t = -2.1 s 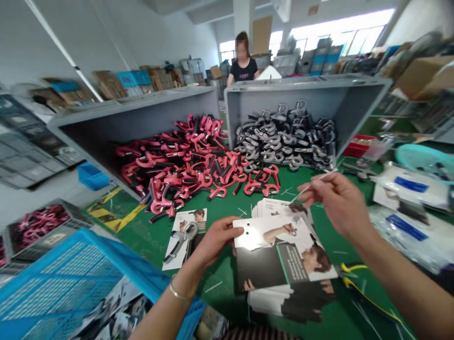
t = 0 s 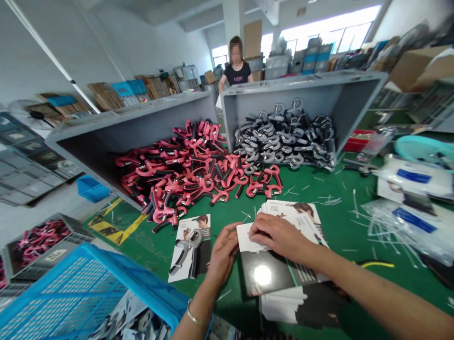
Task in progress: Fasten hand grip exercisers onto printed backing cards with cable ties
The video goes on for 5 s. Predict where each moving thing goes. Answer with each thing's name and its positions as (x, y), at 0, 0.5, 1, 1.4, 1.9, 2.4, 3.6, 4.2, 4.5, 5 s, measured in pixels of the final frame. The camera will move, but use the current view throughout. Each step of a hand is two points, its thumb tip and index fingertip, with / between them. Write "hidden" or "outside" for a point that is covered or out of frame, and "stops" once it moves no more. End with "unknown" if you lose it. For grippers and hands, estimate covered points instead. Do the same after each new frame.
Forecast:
printed backing card: (280, 257) (288, 246) (299, 256) stops
pink hand grip exerciser: (272, 177) (272, 177) (278, 175) (312, 219) (304, 250) (308, 249) (304, 250) stops
white cable tie: (251, 233) (284, 272) (283, 272) (281, 272) (280, 272) (280, 272) (280, 272) (280, 272) (280, 272) (284, 279)
white cable tie: hidden (286, 217) hidden hidden hidden (305, 233) (301, 237) (302, 236) (301, 237) (298, 251)
left hand: (240, 231)/(239, 222) (260, 240)/(254, 227) (261, 249)/(245, 226) (271, 227)/(264, 198) (276, 223)/(284, 217) (303, 235)/(305, 236) (300, 235)/(304, 238) (302, 239)/(306, 241) (300, 230)/(300, 234) (326, 309)/(324, 305)
right hand: (252, 235)/(253, 236) (300, 179)/(295, 179) (281, 176)/(284, 175) (323, 229)/(325, 230) (313, 274)/(306, 267) (307, 238)/(308, 248) (303, 246)/(299, 252) (303, 245)/(300, 251) (305, 239)/(301, 243) (303, 234)/(296, 217)

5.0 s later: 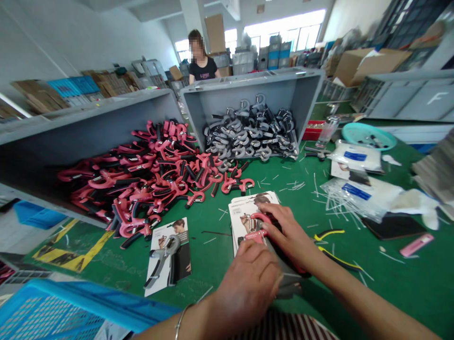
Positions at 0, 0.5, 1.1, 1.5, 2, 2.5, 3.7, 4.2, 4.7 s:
printed backing card: (264, 243) (263, 242) (260, 245) (260, 246) (262, 246) (261, 245) (259, 226) (249, 233) (256, 202)
pink hand grip exerciser: (264, 236) (263, 239) (262, 241) (261, 240) (264, 240) (262, 240) (263, 207) (248, 228) (257, 197)
yellow and black cutting pliers: (323, 244) (323, 244) (323, 244) (323, 244) (323, 244) (323, 244) (323, 244) (323, 244) (306, 226)
white cable tie: (250, 266) (255, 271) (261, 260) (259, 259) (263, 259) (262, 260) (249, 222) hidden hidden
white cable tie: (261, 237) (265, 239) (270, 240) hidden hidden hidden hidden hidden (258, 196)
left hand: (284, 282)/(283, 279) (251, 281)/(254, 269) (253, 259)/(257, 257) (255, 260)/(256, 260) (257, 261)/(259, 262) (258, 262)/(262, 264) (250, 226)/(250, 219) (230, 240)/(226, 230) (247, 203)/(246, 200)
right hand: (266, 221)/(259, 206) (271, 272)/(274, 276) (272, 270)/(273, 274) (265, 260)/(266, 264) (270, 257)/(271, 261) (267, 259)/(269, 262) (255, 221)/(255, 224) (328, 258)/(322, 225) unknown

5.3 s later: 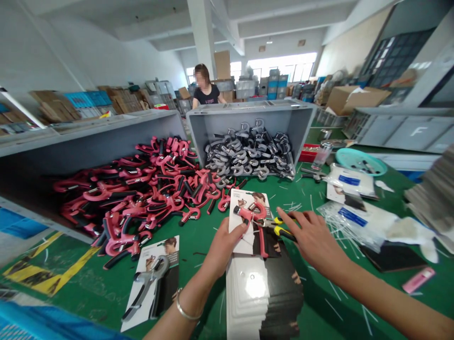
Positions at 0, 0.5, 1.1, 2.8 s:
printed backing card: (253, 223) (253, 225) (251, 227) (147, 263)
pink hand grip exerciser: (253, 219) (254, 220) (253, 220) (148, 272)
yellow and black cutting pliers: (282, 229) (278, 228) (269, 243) (296, 262)
left hand: (246, 224)/(244, 218) (246, 223)/(247, 219) (246, 221)/(248, 216) (194, 246)/(194, 236)
right hand: (296, 230)/(278, 210) (281, 234)/(276, 231) (278, 243)/(259, 220) (311, 210)/(314, 207)

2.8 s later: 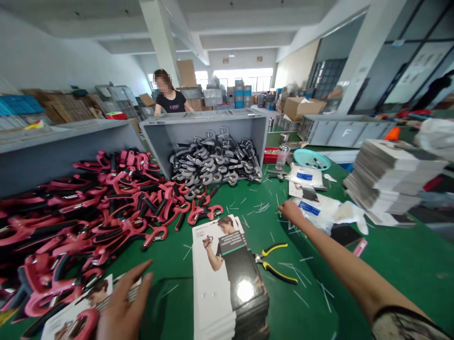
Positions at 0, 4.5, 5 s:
printed backing card: (227, 269) (188, 262) (191, 262)
white cable tie: (279, 207) (206, 252) (191, 253)
right hand: (276, 208)/(278, 204) (193, 252)/(191, 255) (193, 250)/(191, 252)

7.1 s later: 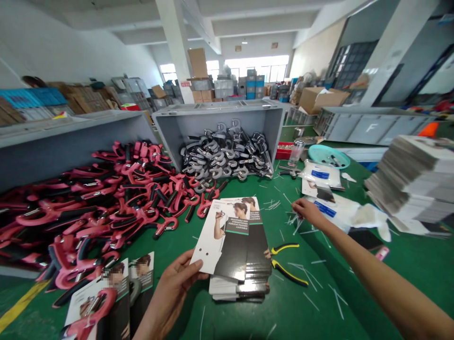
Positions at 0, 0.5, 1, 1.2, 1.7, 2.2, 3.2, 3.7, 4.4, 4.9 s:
printed backing card: (223, 240) (236, 246) (233, 246) (233, 246) (234, 248) (235, 248) (234, 249) (238, 241) (238, 231) (246, 235)
pink hand grip exerciser: (206, 205) (206, 205) (206, 205) (206, 205) (206, 205) (206, 205) (206, 205) (206, 205) (191, 204) (225, 210)
white cable tie: (223, 238) hidden hidden hidden hidden hidden hidden (232, 240) hidden hidden
white cable tie: (294, 210) (265, 183) (219, 215) (214, 222) (210, 228) (206, 227) (204, 236) (223, 256) (217, 246) hidden
left hand: (203, 262)/(204, 251) (197, 245)/(203, 236) (196, 242)/(203, 234) (187, 233)/(199, 230) (198, 263)/(199, 261) (208, 245)/(211, 238) (200, 234)/(204, 230) (200, 241)/(208, 245) (194, 207)/(192, 204) (216, 193)/(215, 202)
right hand: (291, 204)/(293, 209) (258, 184)/(262, 186) (213, 217)/(213, 217) (210, 223)/(210, 221) (209, 226)/(208, 228) (209, 228)/(207, 230) (204, 239)/(204, 241) (259, 242)/(252, 235) (244, 282)/(232, 260) (236, 228)/(244, 231)

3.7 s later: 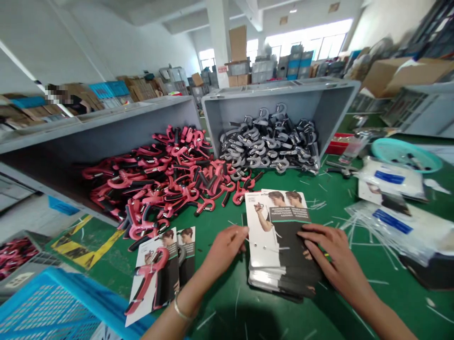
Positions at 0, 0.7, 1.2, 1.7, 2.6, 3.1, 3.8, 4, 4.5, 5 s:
printed backing card: (282, 236) (283, 227) (293, 232) stops
pink hand grip exerciser: (241, 192) (232, 191) (283, 202) (282, 229) (282, 227) (282, 228) (283, 229) (282, 230) (282, 231) (280, 234)
white cable tie: (278, 234) hidden hidden hidden (284, 227) (283, 224) (283, 227) (281, 227) (284, 237) hidden
white cable tie: (268, 248) (262, 237) hidden hidden hidden hidden hidden hidden hidden (269, 258)
left hand: (245, 228)/(250, 233) (235, 194)/(233, 190) (278, 182)/(271, 192) (268, 206)/(271, 209) (284, 219)/(290, 219) (284, 222)/(291, 222) (284, 225)/(292, 224) (283, 221)/(289, 224) (293, 275)/(300, 266) (263, 260)/(263, 252)
right hand: (312, 243)/(303, 234) (292, 280)/(280, 255) (298, 224)/(304, 229) (305, 234)/(306, 236) (288, 235)/(284, 236) (288, 229)/(285, 234) (285, 233)/(285, 239) (286, 227)/(284, 233) (288, 227)/(283, 219) (283, 264)/(279, 266)

